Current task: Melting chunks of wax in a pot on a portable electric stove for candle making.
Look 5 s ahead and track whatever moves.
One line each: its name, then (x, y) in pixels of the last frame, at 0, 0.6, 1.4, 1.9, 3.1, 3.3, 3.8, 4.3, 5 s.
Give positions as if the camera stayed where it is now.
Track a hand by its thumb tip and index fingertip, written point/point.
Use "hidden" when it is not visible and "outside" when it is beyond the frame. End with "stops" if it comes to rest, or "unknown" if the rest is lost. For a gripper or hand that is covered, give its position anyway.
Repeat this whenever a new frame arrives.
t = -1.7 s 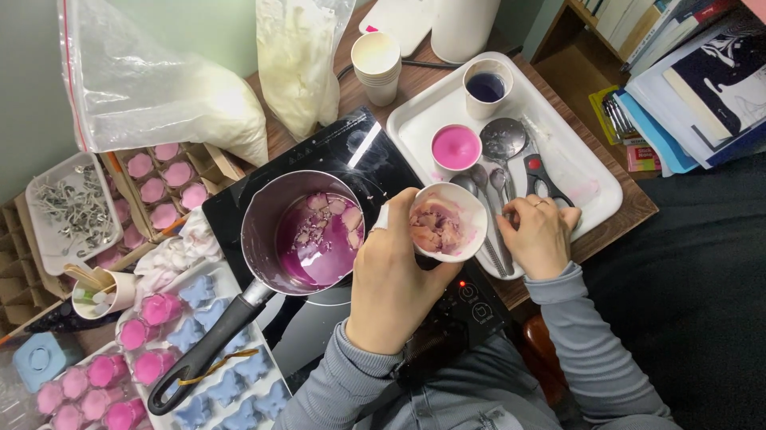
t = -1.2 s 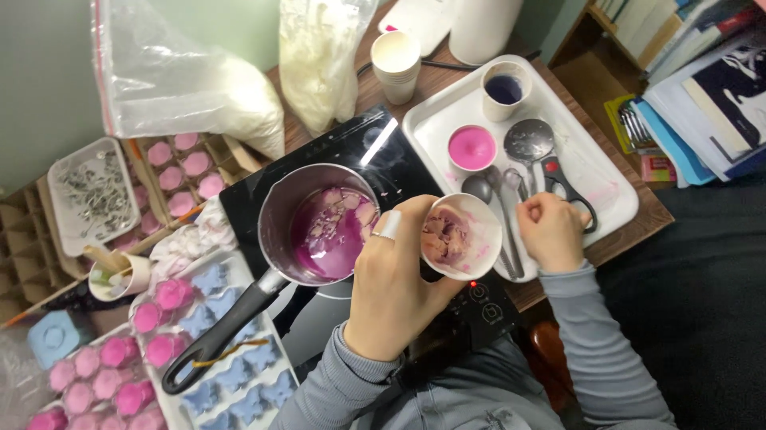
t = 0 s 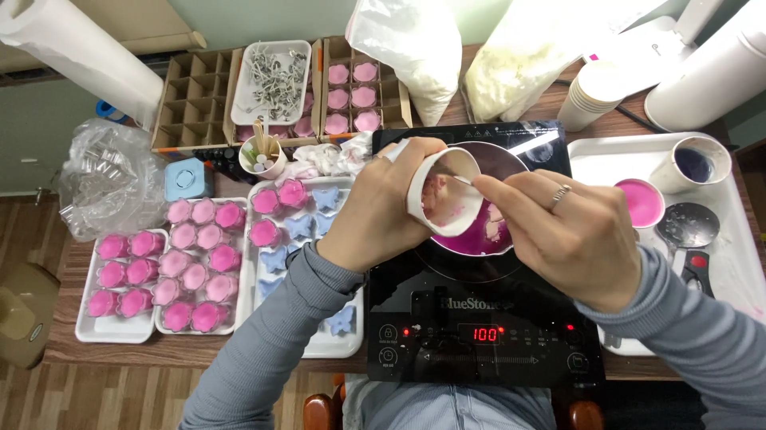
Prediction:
white paper cup with pale pink wax chunks: (444, 191) (444, 196) (468, 152) (462, 164) (476, 137) (480, 138) (469, 165) (486, 175) (533, 202)
small metal spoon: (466, 182) (458, 180) hidden hidden hidden (505, 142) (506, 154) (579, 190) (609, 238)
left hand: (451, 201)/(444, 149) (452, 215)/(454, 171) (447, 139)/(463, 120) (446, 174)/(462, 137) (469, 160)/(454, 112) (458, 156)/(458, 111) (452, 175)/(453, 135) (456, 169)/(471, 133) (512, 221)/(520, 168)
right hand: (502, 194)/(485, 172) (489, 192)/(474, 174) (496, 174)/(482, 172) (490, 161)/(488, 156) (506, 167)/(489, 154) (511, 148)/(505, 141) (518, 165)/(515, 158) (591, 218)/(575, 218) (620, 254)/(618, 248)

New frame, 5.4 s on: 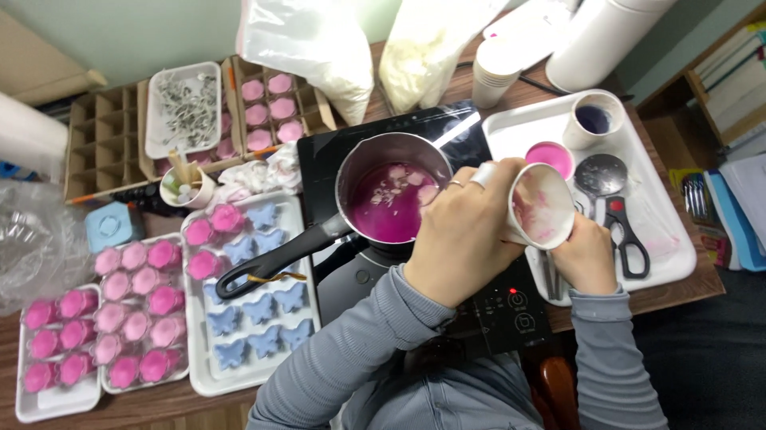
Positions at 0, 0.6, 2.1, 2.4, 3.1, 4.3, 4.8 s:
white paper cup with pale pink wax chunks: (539, 205) (577, 217) (372, 174) (379, 185) (385, 169) (385, 154) (394, 153)
small metal spoon: (561, 207) (575, 215) (575, 215) (575, 215) hidden hidden hidden
left hand: (527, 231)/(523, 166) (568, 248)/(572, 178) (370, 221)/(367, 194) (367, 218)/(366, 196) (392, 212)/(356, 164) (404, 150)/(370, 112) (428, 175)/(380, 119)
right hand: (544, 223)/(550, 216) (546, 228)/(560, 215) (412, 176)/(403, 165) (417, 173)/(407, 166) (420, 161)/(407, 152) (429, 187)/(432, 179) (407, 196)/(406, 129)

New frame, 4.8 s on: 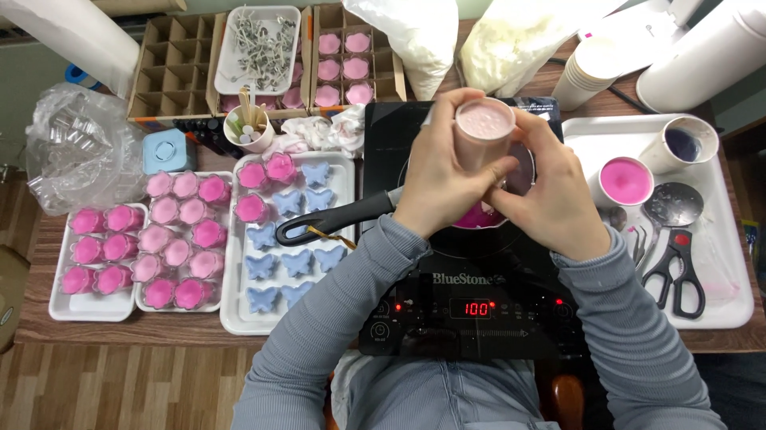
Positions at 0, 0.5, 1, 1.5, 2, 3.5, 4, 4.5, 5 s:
white paper cup with pale pink wax chunks: (483, 135) (490, 138) (483, 140) (484, 144) (487, 151) (491, 159) (493, 152) (481, 157) (464, 136)
left hand: (516, 165)/(480, 95) (526, 172)/(485, 104) (501, 171)/(483, 105) (497, 172)/(482, 110) (494, 174)/(482, 117) (492, 186)/(482, 122) (493, 184)/(483, 118) (495, 182)/(478, 125) (474, 130)/(451, 109)
right hand: (484, 183)/(503, 112) (496, 165)/(497, 118) (494, 178)/(496, 116) (460, 169)/(497, 117) (474, 180)/(495, 151) (472, 184)/(506, 121) (473, 178)/(508, 110) (473, 178)/(503, 115) (493, 163)/(492, 129)

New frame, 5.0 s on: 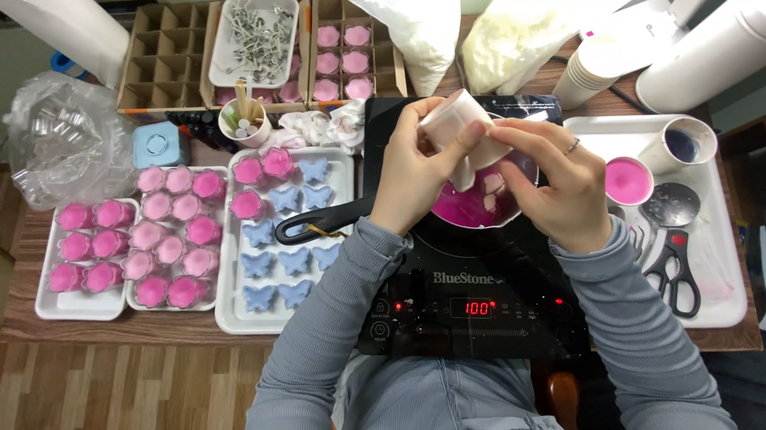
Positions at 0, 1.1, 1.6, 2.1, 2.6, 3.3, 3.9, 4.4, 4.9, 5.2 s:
white paper cup with pale pink wax chunks: (467, 135) (483, 153) (472, 146) (481, 154) (484, 162) (482, 144) (471, 137) (468, 132) (515, 136) (669, 165)
left hand: (478, 129)/(453, 107) (491, 181)/(490, 122) (456, 121)/(421, 95) (470, 126)/(465, 111) (478, 134)/(477, 123) (435, 105)/(443, 93) (473, 113)/(438, 89) (503, 146)/(451, 60) (558, 153)/(494, 74) (729, 182)/(641, 77)
right hand: (496, 163)/(497, 128) (518, 160)/(518, 128) (512, 137)/(504, 122) (506, 124)/(508, 123) (502, 128)/(507, 135) (514, 114)/(517, 119) (509, 155)/(506, 137) (496, 183)/(503, 158) (548, 177)/(558, 154) (704, 204)/(722, 186)

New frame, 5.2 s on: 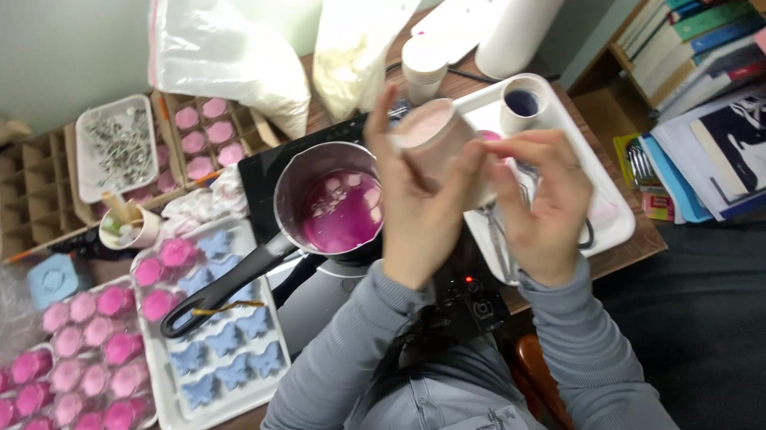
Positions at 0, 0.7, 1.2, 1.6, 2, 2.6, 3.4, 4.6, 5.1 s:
white paper cup with pale pink wax chunks: (443, 149) (566, 194) (576, 191) (581, 185) (550, 165) (330, 156) (299, 161) (318, 162) (305, 165)
black kitchen scissors with red pivot: (586, 233) (573, 234) (569, 234) (610, 232) (624, 199) (449, 249) (382, 233) (381, 199) (395, 210)
left hand: (477, 151)/(391, 88) (535, 155)/(559, 164) (549, 154)/(570, 166) (556, 144)/(579, 154) (510, 125)/(547, 131) (293, 144)/(318, 127) (268, 156)/(280, 136) (299, 150)/(294, 132) (283, 145)/(278, 124)
right hand: (487, 168)/(490, 150) (565, 215)/(584, 210) (568, 228)/(587, 211) (617, 247)/(610, 220) (607, 273)/(598, 215) (480, 298)/(441, 257) (402, 274)/(384, 250) (399, 233)/(387, 226) (424, 235)/(403, 239)

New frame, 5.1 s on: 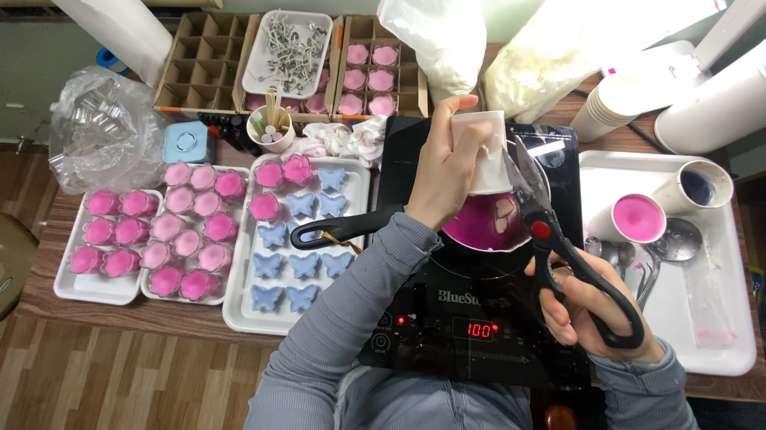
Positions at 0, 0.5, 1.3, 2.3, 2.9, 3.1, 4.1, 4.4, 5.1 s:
white paper cup with pale pink wax chunks: (483, 153) (483, 156) (495, 161) (513, 174) (561, 191) (572, 195) (517, 190) (495, 192) (493, 179)
black kitchen scissors with red pivot: (545, 236) (543, 246) (634, 262) (670, 270) (657, 278) stops
left hand: (482, 126)/(476, 101) (480, 111)/(484, 108) (522, 135)/(485, 93) (525, 144)/(502, 104) (580, 157)/(557, 119) (588, 158)/(563, 122) (530, 141)/(512, 111) (494, 149)/(487, 117) (516, 221)/(480, 142)
right hand: (569, 276)/(533, 267) (563, 291)/(533, 273) (622, 310)/(612, 288) (646, 296)/(683, 298) (632, 299)/(660, 294) (626, 299)/(661, 293) (543, 199)/(542, 155) (510, 198)/(497, 153) (510, 178)/(502, 147)

